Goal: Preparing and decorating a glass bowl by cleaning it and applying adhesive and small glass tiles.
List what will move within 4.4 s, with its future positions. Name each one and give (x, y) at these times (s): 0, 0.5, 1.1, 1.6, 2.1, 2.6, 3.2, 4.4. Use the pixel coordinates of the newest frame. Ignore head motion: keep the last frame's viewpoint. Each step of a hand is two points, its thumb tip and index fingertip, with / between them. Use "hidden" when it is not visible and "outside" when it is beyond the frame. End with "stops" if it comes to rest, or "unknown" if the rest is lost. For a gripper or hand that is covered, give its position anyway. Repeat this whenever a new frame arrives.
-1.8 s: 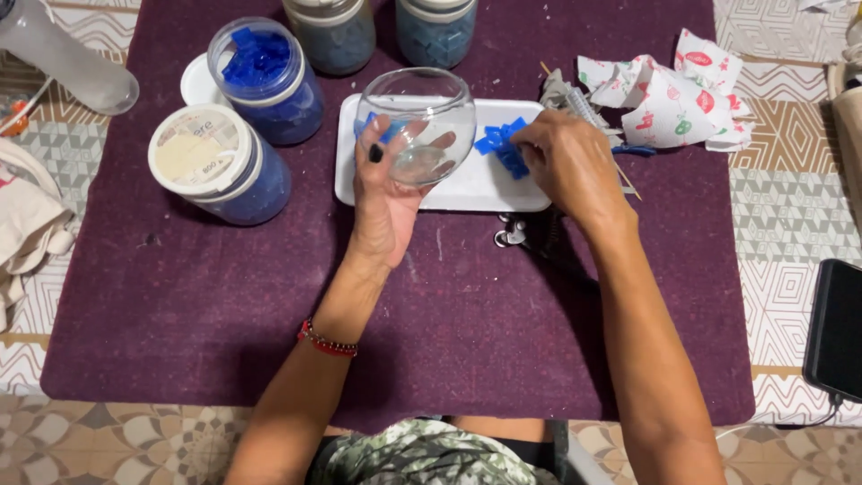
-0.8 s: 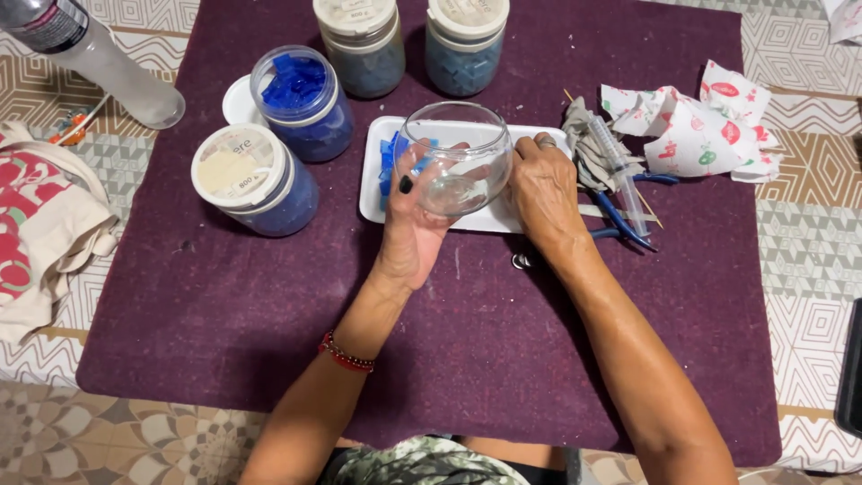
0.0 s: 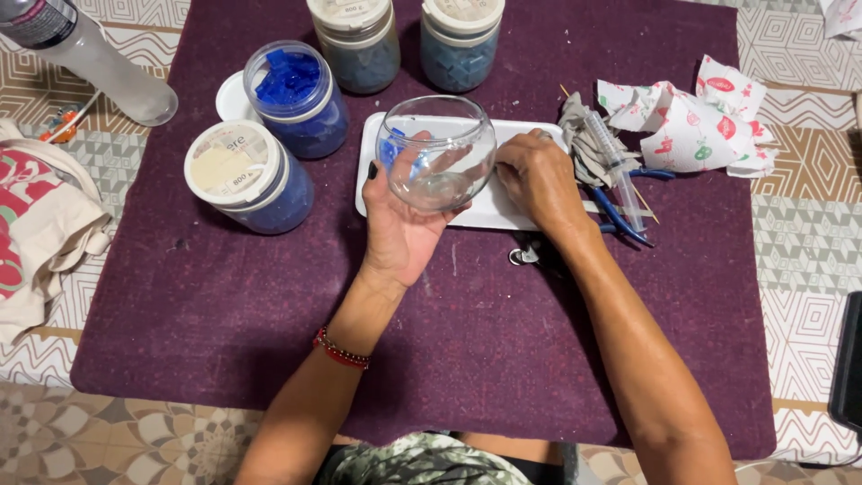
small blue glass tile: hidden (518, 116) (488, 147) (482, 151) (477, 158) (478, 160) (477, 163) (478, 171)
right hand: (498, 168)/(491, 167) (522, 118)/(524, 112) (491, 152)/(531, 120) (491, 154)/(544, 89) (482, 164)/(533, 96) (482, 162)/(521, 92) (479, 165)/(508, 96) (481, 179)/(527, 82)

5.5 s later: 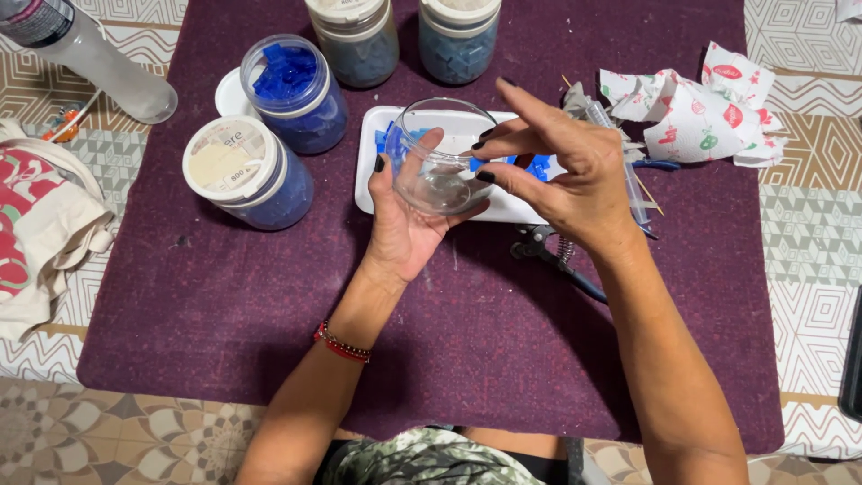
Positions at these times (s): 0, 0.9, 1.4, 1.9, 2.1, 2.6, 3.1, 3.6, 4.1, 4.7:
small blue glass tile: (477, 164) (468, 162) (465, 164) (464, 164) (462, 163) (459, 168) (462, 173) (466, 164) stops
left hand: (385, 157)/(440, 133) (377, 154)/(447, 133) (378, 153)/(444, 132) (380, 154)/(442, 131) (372, 153)/(446, 130) (370, 156)/(447, 129) (373, 157)/(447, 129) (371, 154)/(447, 129) stops
right hand: (480, 170)/(500, 86) (489, 164)/(488, 151) (480, 174)/(470, 159) (479, 161)/(471, 161) (505, 188)/(509, 120) (465, 226)/(470, 187) (468, 219)/(472, 184) (511, 225)/(505, 165) (491, 224)/(481, 173) (489, 211)/(476, 177)

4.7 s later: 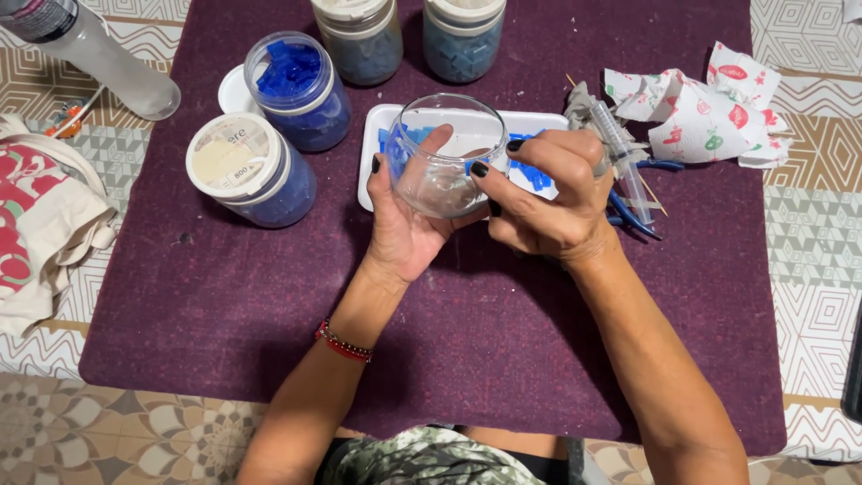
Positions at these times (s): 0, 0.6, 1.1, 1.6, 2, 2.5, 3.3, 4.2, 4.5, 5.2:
clear glass bowl: (448, 156) (440, 148) (440, 147) (442, 148) (436, 146) (430, 143) (436, 144) (441, 147) stops
small blue glass tile: (471, 167) (472, 149) (468, 146) (470, 146) (461, 143) (455, 140) (449, 144) stops
small blue glass tile: hidden hidden hidden hidden hidden hidden hidden (526, 99) (510, 107) (470, 144)
left hand: (369, 153)/(446, 126) (379, 173)/(435, 132) (384, 160)/(437, 141) (386, 157)/(440, 143) (378, 157)/(443, 138) (371, 154)/(439, 135) (368, 151)/(442, 144) (376, 148)/(460, 138) stops
right hand: (493, 212)/(481, 177) (535, 152)/(527, 146) (524, 164)/(513, 154) (553, 160)/(545, 152) (538, 161)/(522, 158) (522, 171)/(511, 170) (508, 184)/(503, 180) (529, 115)/(541, 97) (530, 120)/(520, 110) (481, 156)/(480, 147)

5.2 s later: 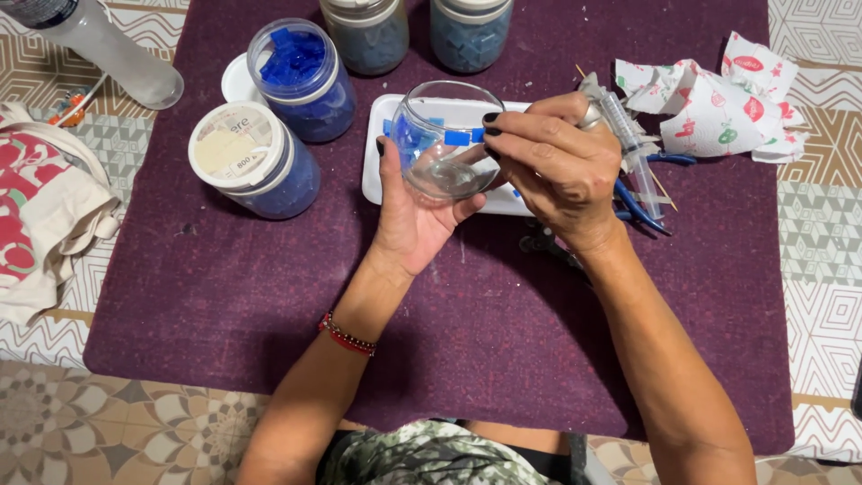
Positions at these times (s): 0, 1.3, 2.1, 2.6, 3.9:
right hand: (489, 148)/(488, 138) (484, 154)/(505, 119) (527, 152)/(490, 127) (494, 142)/(484, 137) (493, 143)/(492, 136)

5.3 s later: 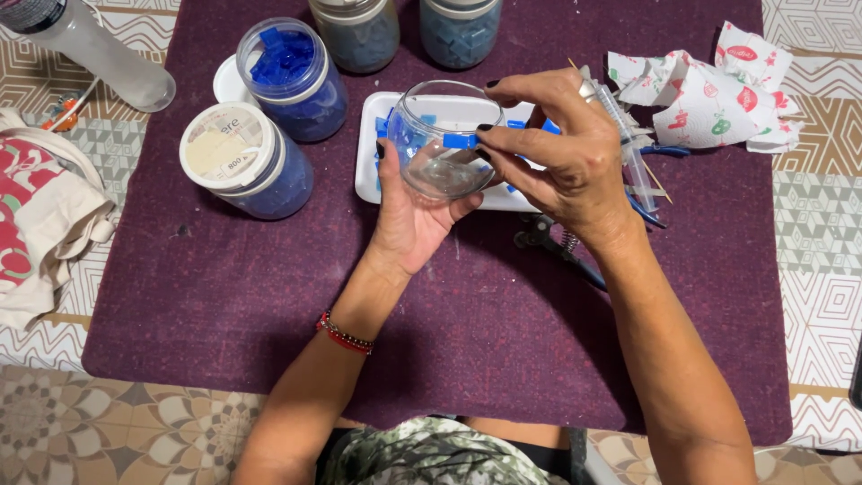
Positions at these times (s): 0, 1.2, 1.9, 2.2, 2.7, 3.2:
small blue glass tile: (455, 140) (455, 148) (454, 151) (454, 150) (459, 150) (468, 156)
small blue glass tile: (474, 140) (478, 148) (478, 151) (478, 150) (482, 150) (490, 152)
left hand: (383, 142)/(460, 135) (383, 142)/(466, 135) (383, 144)/(468, 141) (384, 142)/(470, 138) (384, 144)/(466, 138) (419, 192)/(447, 127)
right hand: (481, 138)/(482, 136) (486, 148)/(481, 133) (489, 149)/(485, 137) (491, 146)/(485, 136) (486, 151)/(480, 138) (532, 185)/(518, 176)

